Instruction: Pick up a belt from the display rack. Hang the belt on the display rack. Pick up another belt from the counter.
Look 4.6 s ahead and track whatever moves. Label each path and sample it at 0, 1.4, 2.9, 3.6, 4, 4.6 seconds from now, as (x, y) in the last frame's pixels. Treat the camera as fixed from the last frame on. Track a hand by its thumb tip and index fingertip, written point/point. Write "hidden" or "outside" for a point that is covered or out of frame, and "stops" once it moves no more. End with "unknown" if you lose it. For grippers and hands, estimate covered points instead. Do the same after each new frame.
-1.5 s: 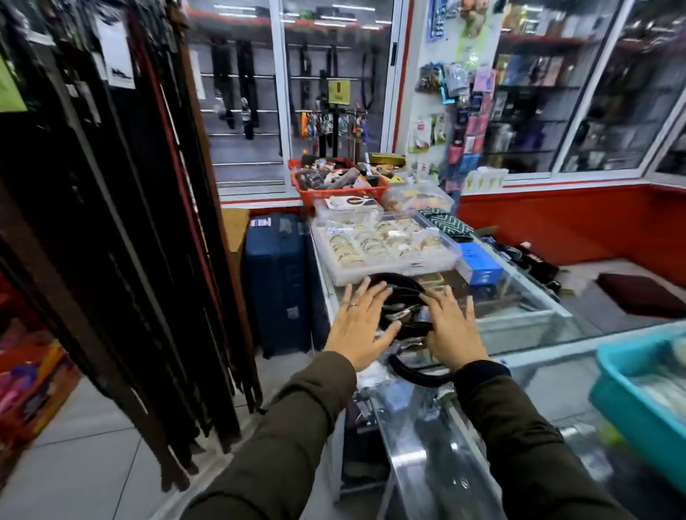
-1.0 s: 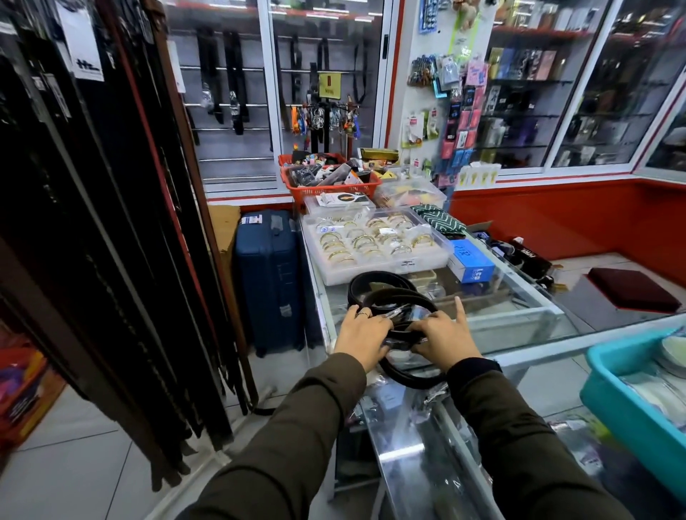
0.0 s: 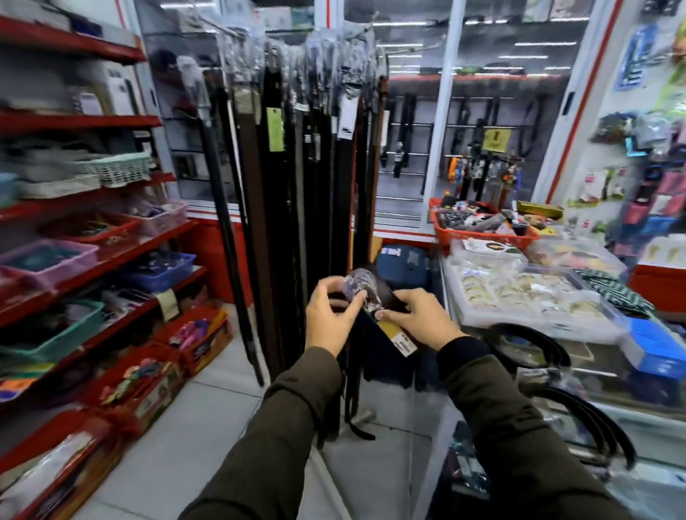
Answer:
dark brown belt with wrapped buckle and yellow tag: (372, 300) (248, 209) (236, 182) stops
dark belt with silver buckle and yellow tag: (576, 423) (576, 423) (576, 423) (576, 423) (571, 419) (558, 429)
left hand: (363, 295)/(346, 284) (228, 132)/(225, 123) (268, 175)/(258, 141) (437, 324)/(434, 292) (560, 438)/(548, 395) (531, 448)/(531, 436)
right hand: (375, 316)/(377, 312) (248, 135)/(253, 128) (295, 167)/(307, 135) (470, 325)/(480, 297) (594, 467)/(584, 421) (562, 476)/(556, 455)

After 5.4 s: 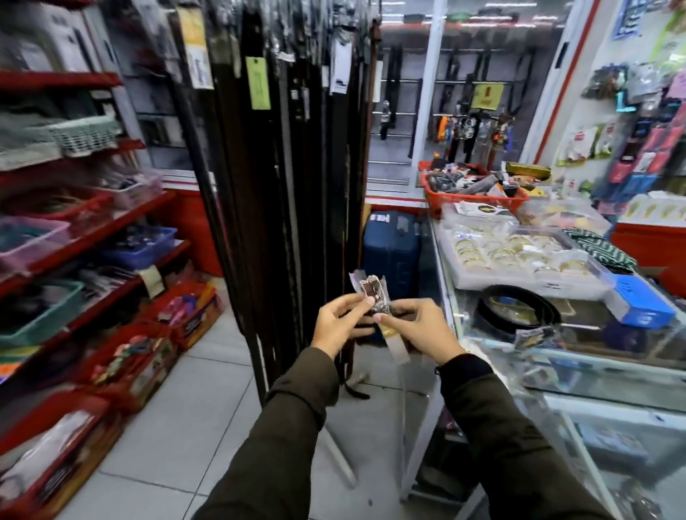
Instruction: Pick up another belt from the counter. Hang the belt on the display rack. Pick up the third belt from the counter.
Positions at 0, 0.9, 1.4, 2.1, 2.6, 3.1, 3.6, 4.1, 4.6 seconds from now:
dark belt with silver buckle and yellow tag: (373, 311) (309, 250) (246, 152) (225, 119) (222, 140) stops
black belt with wrapped buckle and yellow tag: (518, 312) (518, 312) (518, 312) (518, 312) (518, 312) (518, 312) (518, 312) (523, 311) (479, 300)
left hand: (369, 302)/(367, 297) (287, 186)/(285, 174) (196, 31)/(191, 16) outside (253, 109)/(237, 67) (375, 217)/(365, 184) (488, 292)/(480, 265) (517, 338)/(514, 320) (468, 314)/(461, 306)
right hand: (375, 319)/(375, 313) (299, 189)/(302, 179) (219, 34)/(225, 27) (196, 4)/(204, 8) (287, 98)/(290, 71) (396, 216)/(405, 190) (531, 317)/(533, 279) (541, 340)/(529, 328) (482, 323)/(489, 326)

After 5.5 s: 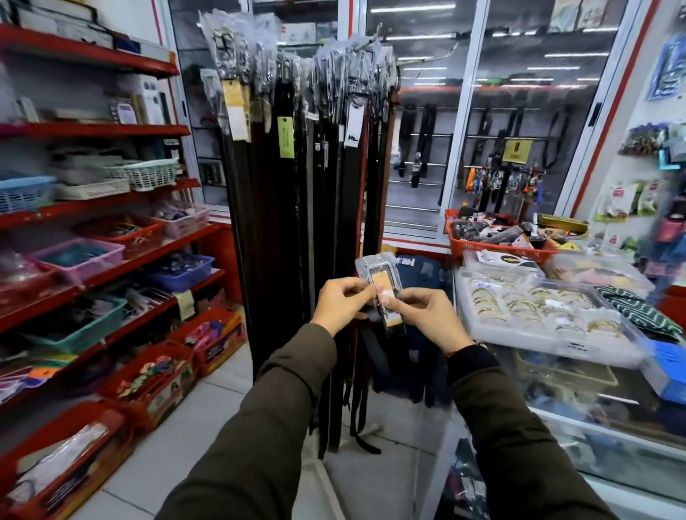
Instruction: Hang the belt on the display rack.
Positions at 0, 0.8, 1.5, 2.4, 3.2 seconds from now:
black belt with wrapped buckle and yellow tag: (384, 311) (352, 172) (373, 147) (359, 155) (359, 155)
left hand: (378, 287)/(375, 291) (346, 125)/(349, 124) (371, 78)/(371, 82) (358, 108)/(357, 73) (221, 112)/(211, 76)
right hand: (383, 298)/(386, 301) (362, 126)/(371, 118) (382, 79)/(385, 81) (367, 119)/(373, 80) (241, 132)/(235, 87)

